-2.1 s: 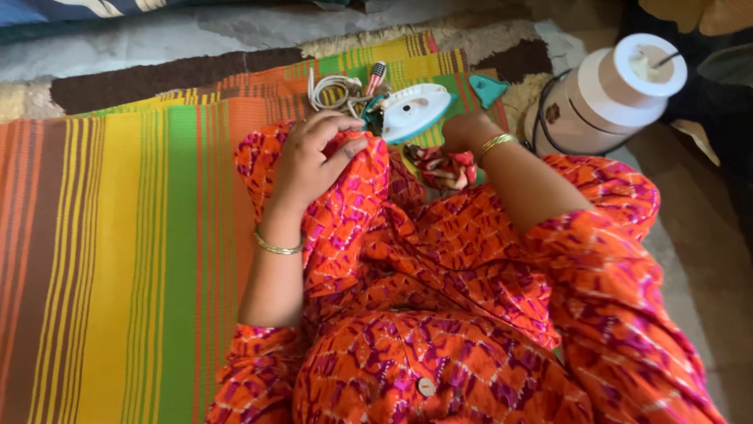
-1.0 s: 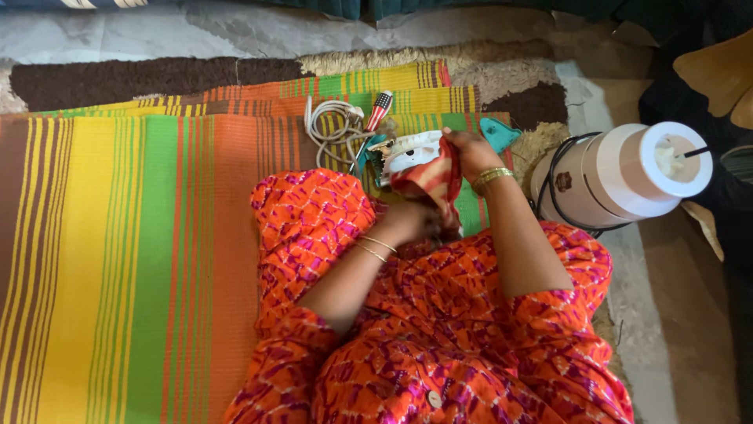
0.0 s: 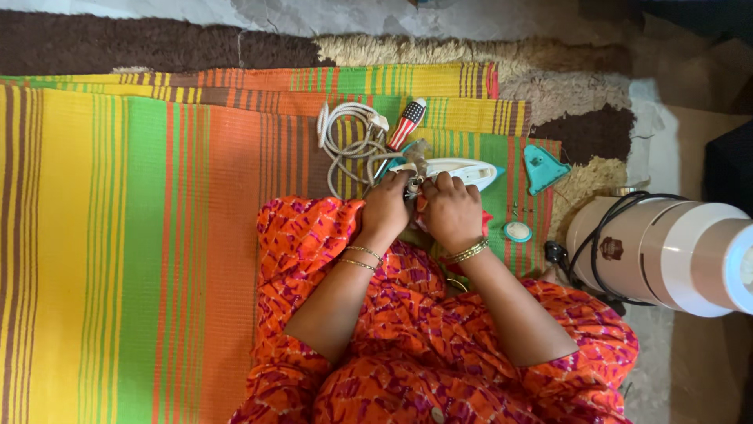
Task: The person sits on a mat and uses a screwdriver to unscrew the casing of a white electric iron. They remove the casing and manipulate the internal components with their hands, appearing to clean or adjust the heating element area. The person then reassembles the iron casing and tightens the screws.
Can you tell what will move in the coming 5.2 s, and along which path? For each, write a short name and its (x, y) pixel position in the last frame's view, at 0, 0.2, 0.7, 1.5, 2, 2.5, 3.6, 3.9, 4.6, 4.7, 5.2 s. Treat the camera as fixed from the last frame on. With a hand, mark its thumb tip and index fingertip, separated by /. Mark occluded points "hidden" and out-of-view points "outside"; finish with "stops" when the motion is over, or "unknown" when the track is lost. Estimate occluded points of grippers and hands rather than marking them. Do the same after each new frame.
white and teal electric iron: (449, 175) (448, 175) (451, 175) (450, 179) (451, 178) (455, 178) (442, 185) (443, 186) (450, 183) (450, 188) (444, 192)
red patterned cloth: (428, 217) (427, 217) (427, 216) (425, 222) (426, 224) (440, 234) (452, 215) (460, 220) (451, 215) (456, 221) (501, 235)
left hand: (402, 198)/(409, 175) (403, 200)/(409, 176) (405, 200)/(409, 178) (413, 207)/(407, 184) (415, 206)/(409, 182) (418, 210)/(415, 183) (406, 189)/(399, 169) (406, 189)/(397, 166) (409, 184)/(404, 164) (408, 184)/(404, 165) (397, 160)/(388, 159)
right hand: (431, 201)/(427, 189) (430, 202)/(427, 187) (430, 206)/(433, 192) (424, 211)/(432, 196) (431, 199)/(436, 196) (434, 203)/(440, 196) (433, 203)/(438, 187) (457, 194)/(444, 188) (440, 203)/(440, 190) (436, 202)/(440, 192) (511, 201)/(510, 193)

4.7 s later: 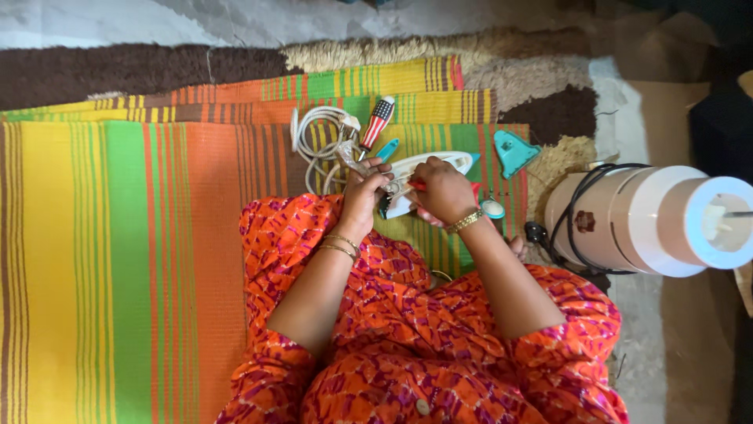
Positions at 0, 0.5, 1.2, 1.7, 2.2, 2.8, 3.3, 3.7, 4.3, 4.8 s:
white and teal electric iron: (424, 177) (417, 179) (423, 176) (433, 170) (455, 175) (451, 180) (445, 184) (443, 188) (447, 182) (442, 178)
red patterned cloth: (431, 207) (474, 216) (456, 220) (436, 244) (456, 244) stops
coiled white power cord: (326, 141) (326, 141) (319, 132) (326, 129) (350, 140) (348, 153) stops
left hand: (384, 177)/(379, 160) (371, 155)/(364, 155) (377, 148)/(362, 148) (398, 129)/(375, 133) (417, 143)/(407, 143) (412, 143)/(415, 161) (425, 179)/(423, 176) (422, 191)/(416, 175) (422, 181)/(412, 169) (411, 164)/(409, 161)
right hand: (412, 192)/(415, 182) (481, 183)/(480, 176) (455, 186)/(464, 178) (418, 221)/(435, 205) (424, 183)/(433, 160) (424, 185)/(433, 169) (429, 168)/(434, 170) (443, 159)/(441, 165) (432, 176)/(428, 166) (424, 178)/(422, 156)

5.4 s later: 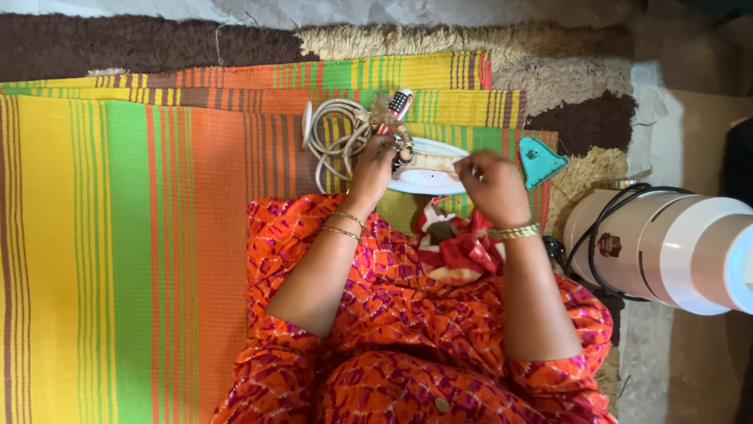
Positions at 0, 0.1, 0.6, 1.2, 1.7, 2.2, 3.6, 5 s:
white and teal electric iron: (433, 167) (438, 166) (447, 162) (442, 155) (443, 154) (442, 156) (441, 157) (446, 126)
red patterned cloth: (454, 241) (454, 241) (466, 230) (499, 172) (475, 202) (468, 204) (462, 230) (440, 231)
left hand: (391, 149)/(393, 143) (395, 149)/(394, 141) (417, 151)/(403, 147) (413, 157)/(407, 142) (421, 168)/(405, 140) (409, 167)/(404, 140) (430, 180)/(421, 161) (438, 160)/(442, 143)
right hand: (460, 166)/(462, 169) (450, 203)/(460, 204) (405, 219)/(414, 217) (540, 141)/(518, 151) (480, 184)/(480, 161) (466, 173)/(461, 159) (478, 178)/(484, 175) (428, 195)/(444, 187)

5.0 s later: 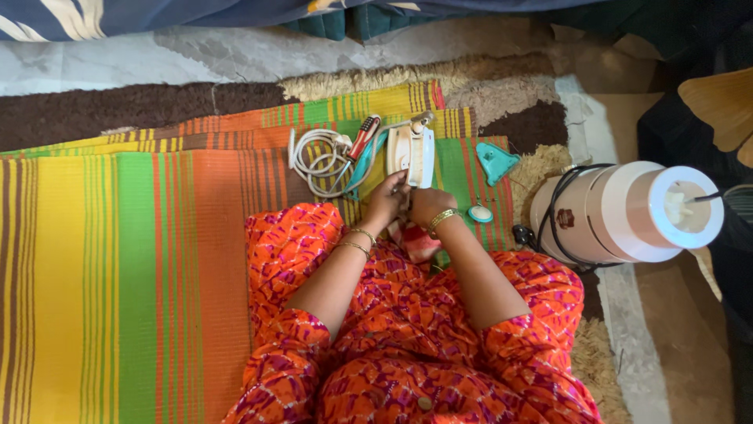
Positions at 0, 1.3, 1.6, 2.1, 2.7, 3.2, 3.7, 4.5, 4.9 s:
red patterned cloth: (418, 239) (418, 238) (425, 233) (421, 238) (433, 234) (425, 238) (422, 240) (415, 235) (411, 235)
left hand: (410, 188)/(411, 175) (404, 187)/(406, 168) (407, 188)/(409, 171) (406, 190)/(408, 170) (410, 194)/(413, 173) (399, 187)/(404, 172) (406, 197)/(405, 197) (392, 196)/(386, 185) (386, 204)/(381, 188)
right hand: (405, 215)/(418, 208) (409, 207)/(415, 196) (417, 188)/(422, 168) (416, 189)/(419, 159) (417, 190)/(420, 157) (432, 207)/(417, 175) (413, 207)/(410, 198) (422, 193)/(415, 195) (423, 201)/(418, 204)

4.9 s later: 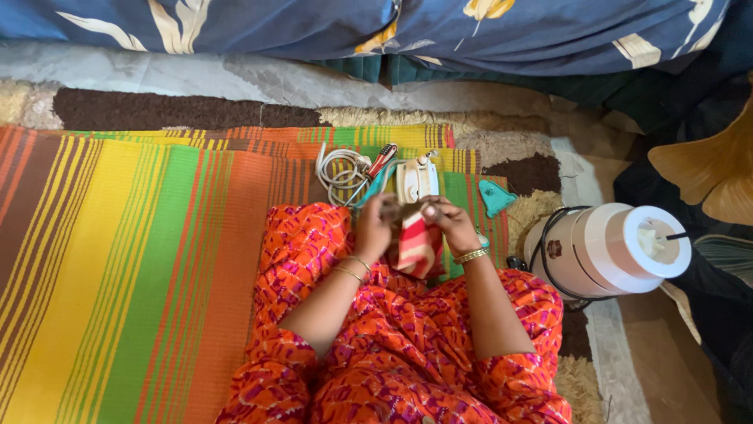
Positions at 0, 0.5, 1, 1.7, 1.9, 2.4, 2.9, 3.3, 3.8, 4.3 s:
red patterned cloth: (415, 241) (440, 218) (441, 233) (445, 233) (447, 233) (446, 233) (444, 233) (440, 233) (439, 233) (431, 235)
left hand: (397, 210)/(394, 197) (424, 253)/(431, 237) (432, 232)/(416, 205) (432, 228)/(422, 200) (434, 228)/(425, 200) (437, 230)/(428, 199) (435, 226)/(425, 200) (433, 228)/(424, 201) (421, 224)/(422, 198) (423, 223)/(406, 190)
right hand: (429, 212)/(424, 216) (436, 206)/(451, 182) (441, 201)/(427, 181) (432, 195)/(429, 177) (430, 190)/(426, 173) (435, 195)/(430, 173) (438, 202)/(430, 175) (431, 196)/(430, 184) (437, 202)/(432, 178) (423, 205)/(430, 180)

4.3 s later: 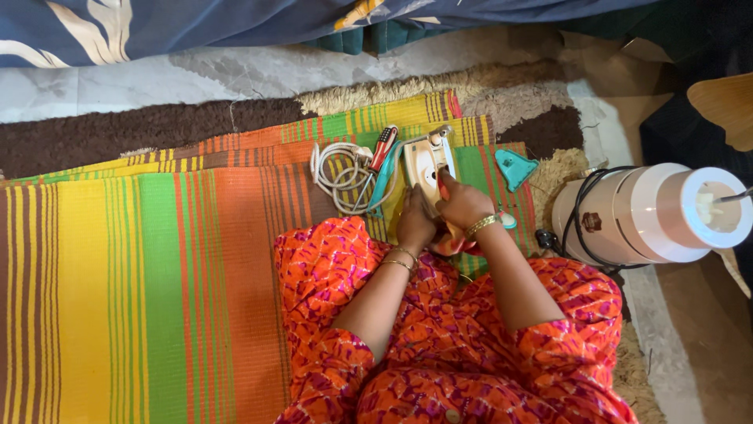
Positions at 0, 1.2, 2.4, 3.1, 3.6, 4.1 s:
white and teal electric iron: (428, 167) (431, 175) (429, 178) (453, 178) stops
red patterned cloth: (452, 231) (453, 246) (462, 272) stops
left hand: (440, 215)/(415, 181) (440, 217)/(414, 180) (400, 198)/(405, 192) (374, 194)/(361, 174) (380, 183)/(355, 188) (375, 183)/(381, 187)
right hand: (440, 202)/(442, 169) (456, 235)/(450, 211) (434, 229)/(450, 208) (441, 221)/(449, 215) (436, 219)/(439, 212) (444, 223)/(443, 216)

